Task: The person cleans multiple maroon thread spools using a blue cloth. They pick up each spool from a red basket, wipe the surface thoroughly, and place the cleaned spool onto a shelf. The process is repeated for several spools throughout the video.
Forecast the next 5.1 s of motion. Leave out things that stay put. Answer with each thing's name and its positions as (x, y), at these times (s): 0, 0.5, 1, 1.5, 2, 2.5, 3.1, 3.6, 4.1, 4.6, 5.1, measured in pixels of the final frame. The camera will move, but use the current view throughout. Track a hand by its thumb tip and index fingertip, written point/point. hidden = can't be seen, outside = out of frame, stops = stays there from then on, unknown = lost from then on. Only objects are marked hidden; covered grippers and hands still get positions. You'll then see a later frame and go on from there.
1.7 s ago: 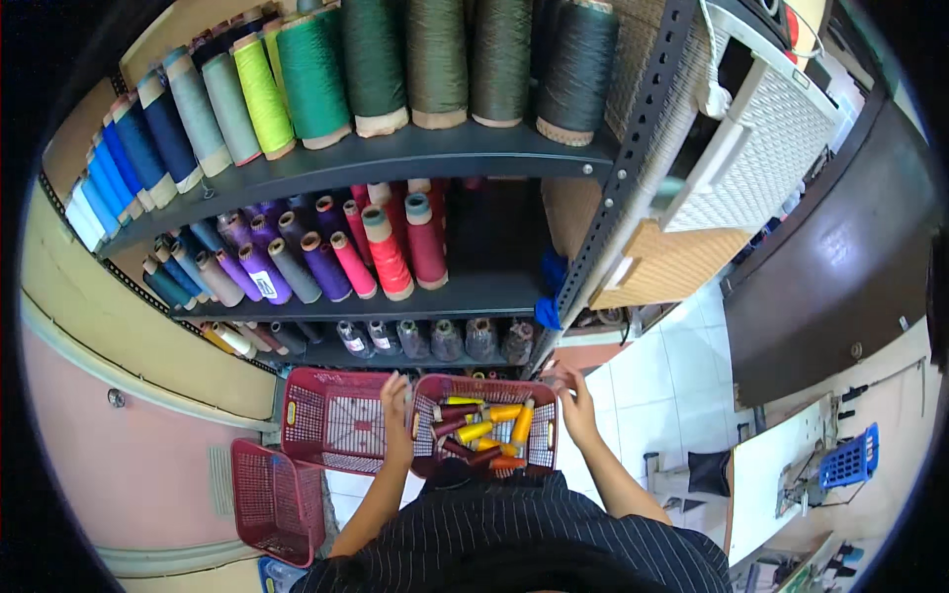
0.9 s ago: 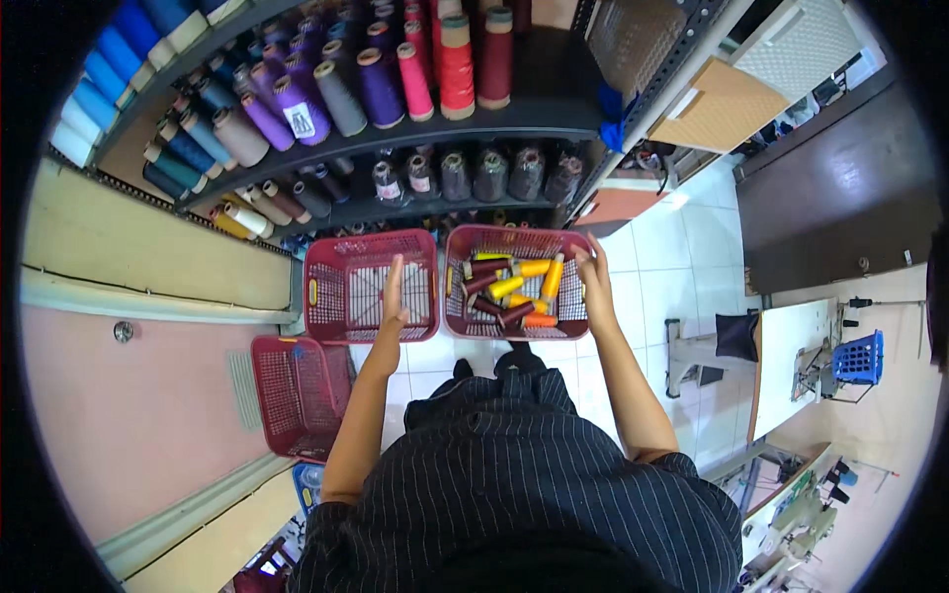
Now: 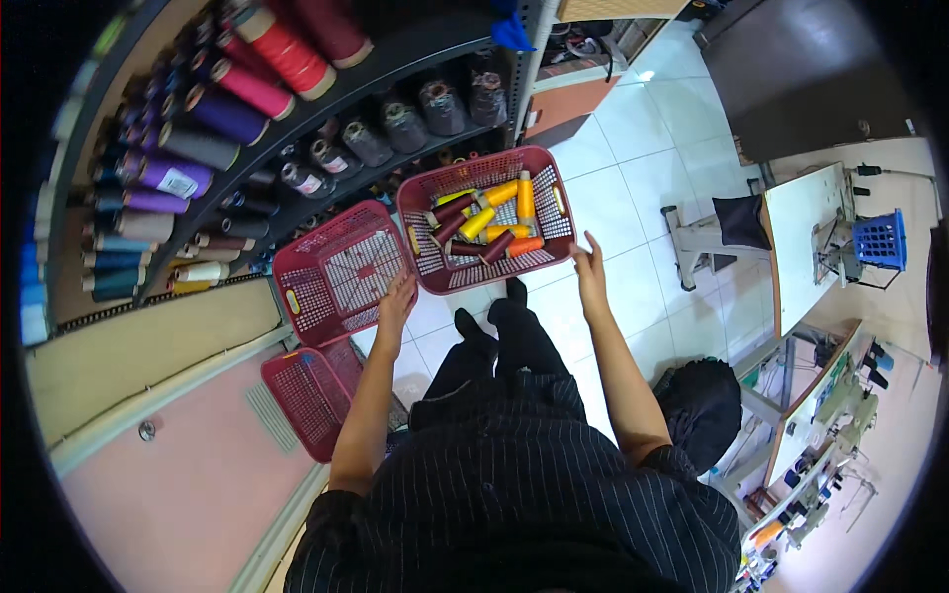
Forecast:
large maroon thread spool with green tip: (454, 208) (454, 208) (454, 208) (445, 212) (452, 217) (507, 214) (470, 260) (347, 333) (295, 318) (293, 317) (293, 296)
blue cloth: (509, 25) (509, 25) (509, 25) (509, 25) (509, 25) (509, 25) (509, 25) (509, 25) (509, 25) (512, 9) (385, 73)
left hand: (392, 284)/(405, 270) (437, 276)/(445, 284) (431, 247)/(427, 253) (431, 250)/(422, 254) (435, 227)/(428, 231) (468, 248)/(473, 248) (458, 245)/(456, 225) (328, 325)/(329, 305) (281, 302)/(285, 288) (281, 302)/(285, 287) (288, 276)/(288, 253)
right hand: (576, 249)/(585, 232) (549, 242)/(555, 236) (477, 236)/(477, 228) (462, 203)/(474, 201) (471, 203)/(478, 202) (489, 246)/(516, 220) (523, 281)/(534, 220) (506, 63)/(509, 51) (501, 63)/(501, 50) (513, 51)/(520, 49) (402, 9)/outside

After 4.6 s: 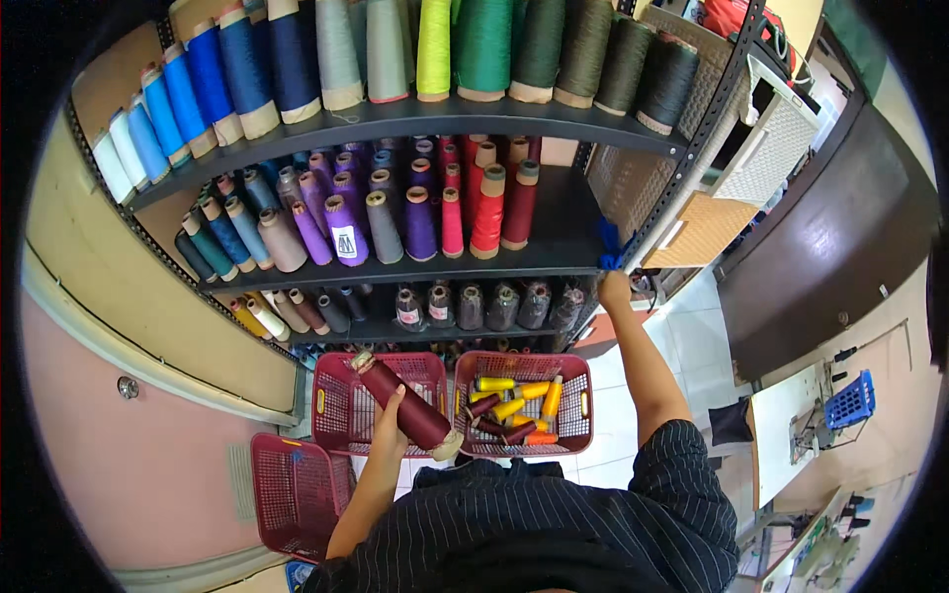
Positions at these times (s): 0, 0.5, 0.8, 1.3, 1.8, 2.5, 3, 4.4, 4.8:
large maroon thread spool with green tip: (406, 405) (431, 388) (492, 377) (565, 397) (634, 412) (623, 419) (480, 541) (407, 514) (525, 384)
blue cloth: (609, 248) (578, 280) (552, 345) (618, 388) (686, 382) (693, 422) (538, 525) (488, 513) (614, 415)
left hand: (400, 389)/(396, 381) (432, 372)/(426, 357) (506, 387)/(504, 336) (560, 407)/(573, 356) (635, 418)/(618, 366) (629, 427)/(581, 391) (509, 556)/(434, 484) (342, 509)/(324, 447) (505, 499)/(515, 497)
right hand: (602, 279)/(606, 278) (607, 251)/(610, 229) (588, 307)/(586, 273) (635, 341)/(616, 345) (671, 382)/(665, 379) (656, 431)/(637, 412) (515, 536)/(484, 492) (471, 517)/(463, 457) (582, 421)/(574, 366)

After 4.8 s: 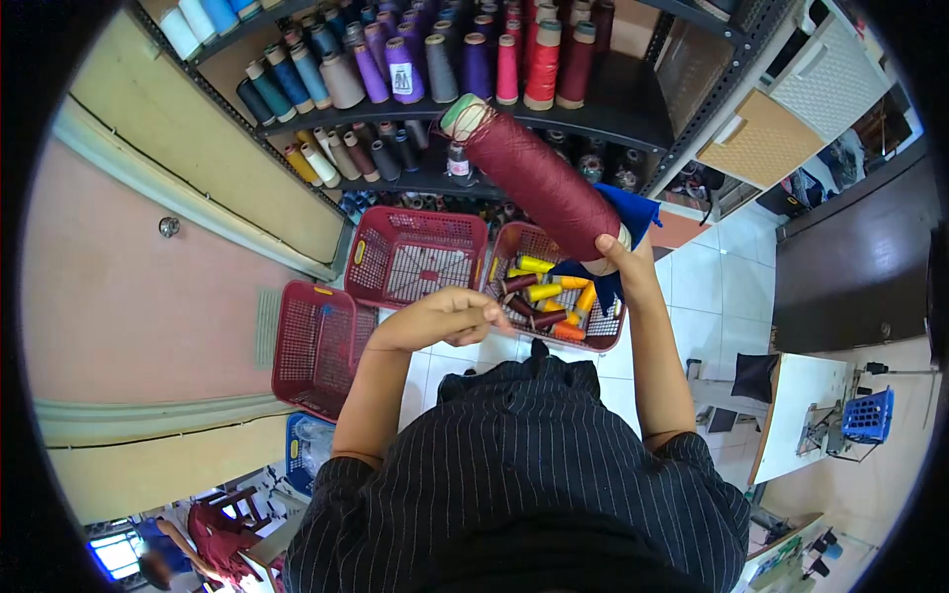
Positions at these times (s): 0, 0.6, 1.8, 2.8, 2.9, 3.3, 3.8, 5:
large maroon thread spool with green tip: (540, 181) (608, 279) (627, 259) (607, 240) (604, 237) (512, 211) (504, 227) (412, 248)
blue cloth: (627, 222) (672, 239) (692, 262) (671, 241) (676, 241) (679, 242) (614, 245) (526, 274)
left hand: (495, 309)/(508, 318) (524, 199)/(508, 212) (512, 156)/(507, 149) (602, 232)/(586, 195) (597, 231)/(580, 192) (488, 212)/(457, 171) (508, 241)/(465, 186) (419, 257)/(371, 214)
right hand: (596, 239)/(601, 195) (668, 290)/(647, 240) (680, 282)/(664, 248) (669, 237)/(654, 240) (674, 234)/(659, 239) (670, 236)/(676, 216) (587, 254)/(599, 231) (479, 289)/(507, 268)

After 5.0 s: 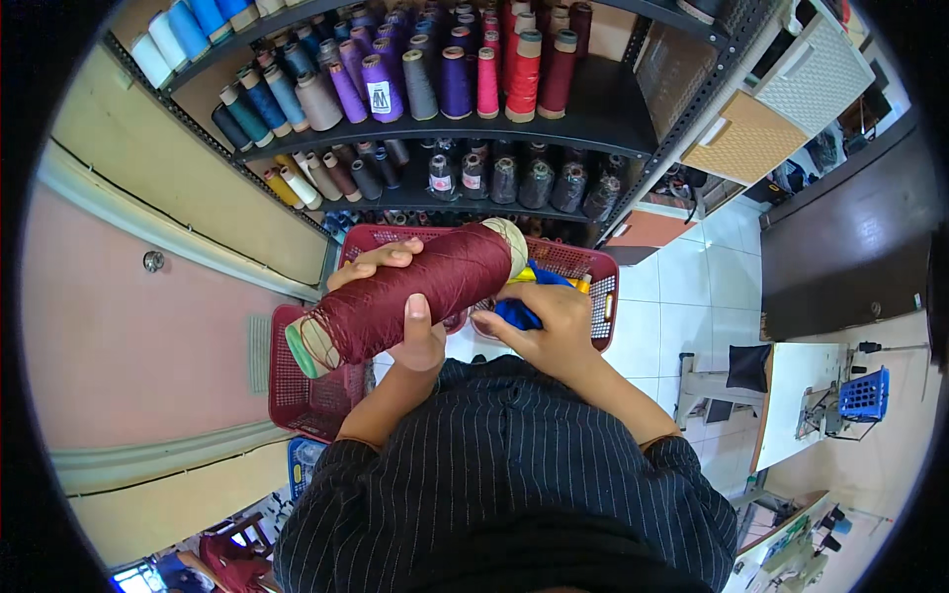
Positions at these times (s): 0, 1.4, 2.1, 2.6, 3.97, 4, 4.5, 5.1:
large maroon thread spool with green tip: (412, 294) (353, 307) (561, 264) (617, 290) (627, 370) (626, 368) (638, 358) (558, 268)
blue cloth: (525, 304) (459, 359) (630, 270) (681, 270) (655, 259) (666, 254) (635, 318) (700, 259)
left hand: (420, 302)/(367, 260) (345, 321)/(295, 285) (548, 241)/(552, 200) (625, 276)/(623, 243) (646, 413)/(652, 364) (645, 412)/(651, 363) (645, 411)/(643, 350) (549, 237)/(506, 212)
right hand: (480, 323)/(505, 299) (445, 345)/(441, 347) (619, 255)/(613, 255) (672, 258)/(668, 254) (683, 233)/(644, 238) (702, 225)/(654, 230) (643, 258)/(590, 269) (705, 247)/(673, 234)

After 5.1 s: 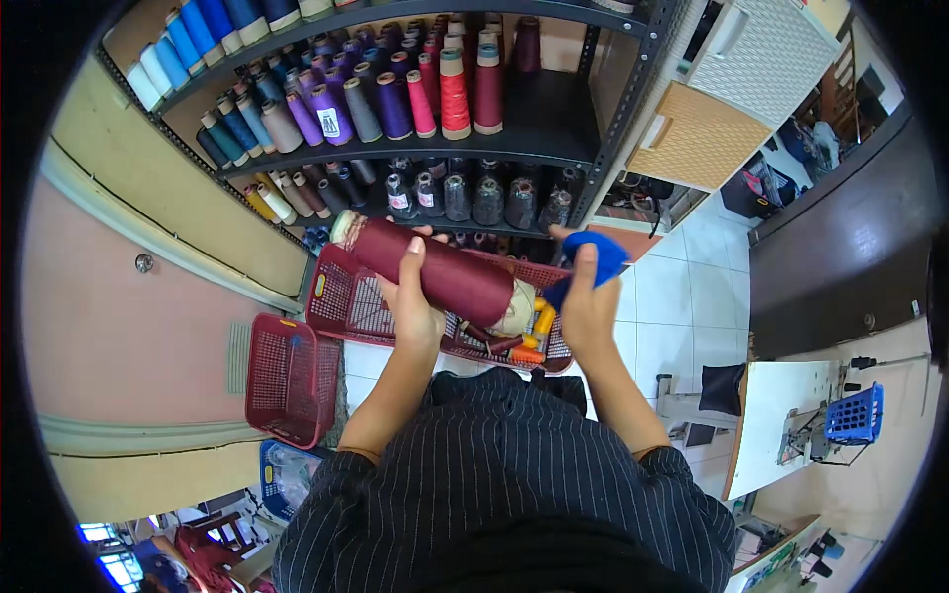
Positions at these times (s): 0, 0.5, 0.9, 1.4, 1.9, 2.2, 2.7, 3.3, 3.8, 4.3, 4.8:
large maroon thread spool with green tip: (436, 274) (449, 297) (394, 285) (302, 287) (244, 270) (244, 285) (273, 269) (252, 277) (257, 282) (302, 277) (420, 249)
blue cloth: (592, 261) (515, 255) (441, 245) (393, 285) (313, 232) (302, 234) (352, 247) (325, 242) (330, 259) (322, 235) (418, 243)
left hand: (418, 244)/(391, 223) (439, 291)/(430, 247) (358, 286)/(376, 239) (284, 314)/(310, 249) (236, 276)/(249, 246) (244, 315)/(253, 276) (197, 280)/(221, 230) (229, 301)/(235, 308) (214, 344)/(232, 316) (281, 291)/(287, 314) (400, 276)/(392, 305)
right hand: (590, 246)/(563, 236) (532, 238)/(507, 229) (444, 261)/(445, 270) (390, 249)/(373, 268) (302, 261)/(315, 252) (298, 235)/(310, 258) (354, 234)/(347, 242) (325, 242)/(331, 250) (343, 236)/(341, 260) (344, 274)/(346, 270) (443, 253)/(443, 257)

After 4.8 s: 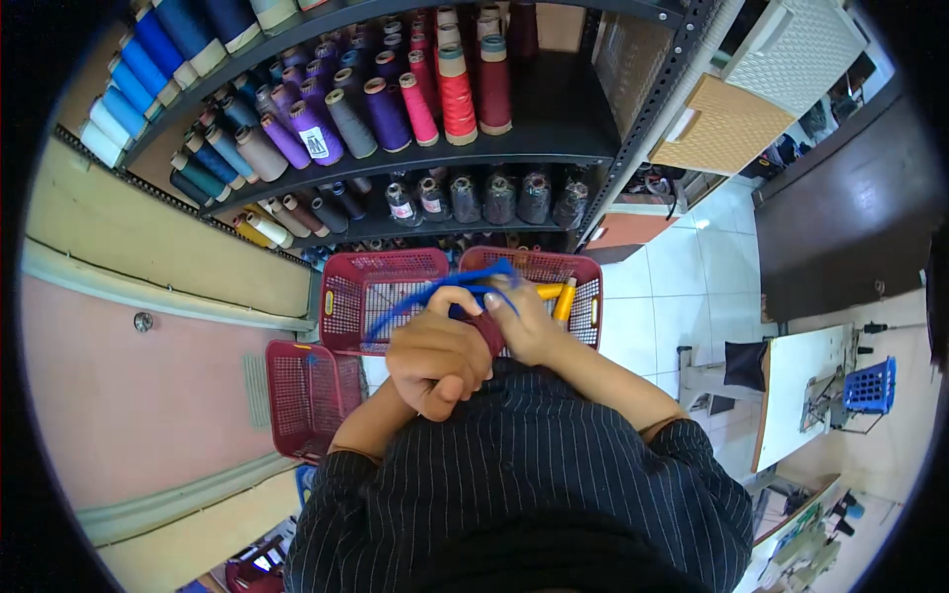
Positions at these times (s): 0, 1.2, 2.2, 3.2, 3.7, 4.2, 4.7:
large maroon thread spool with green tip: (482, 335) (534, 297) (596, 351) (578, 307) (568, 286) (570, 335) (442, 283)
blue cloth: (452, 289) (575, 240) (534, 309) (538, 261) (599, 225) (514, 310) (542, 258)
left hand: (473, 382)/(458, 397) (423, 297)/(449, 311) (599, 385)/(553, 397) (610, 440)/(588, 398) (515, 288)/(477, 296) (567, 360)/(560, 364) (384, 296)/(386, 300)
right hand: (485, 301)/(482, 299) (590, 242)/(566, 244) (551, 289)/(535, 308) (583, 301)/(570, 301) (627, 223)/(596, 235) (524, 313)/(510, 318) (554, 214)/(540, 218)

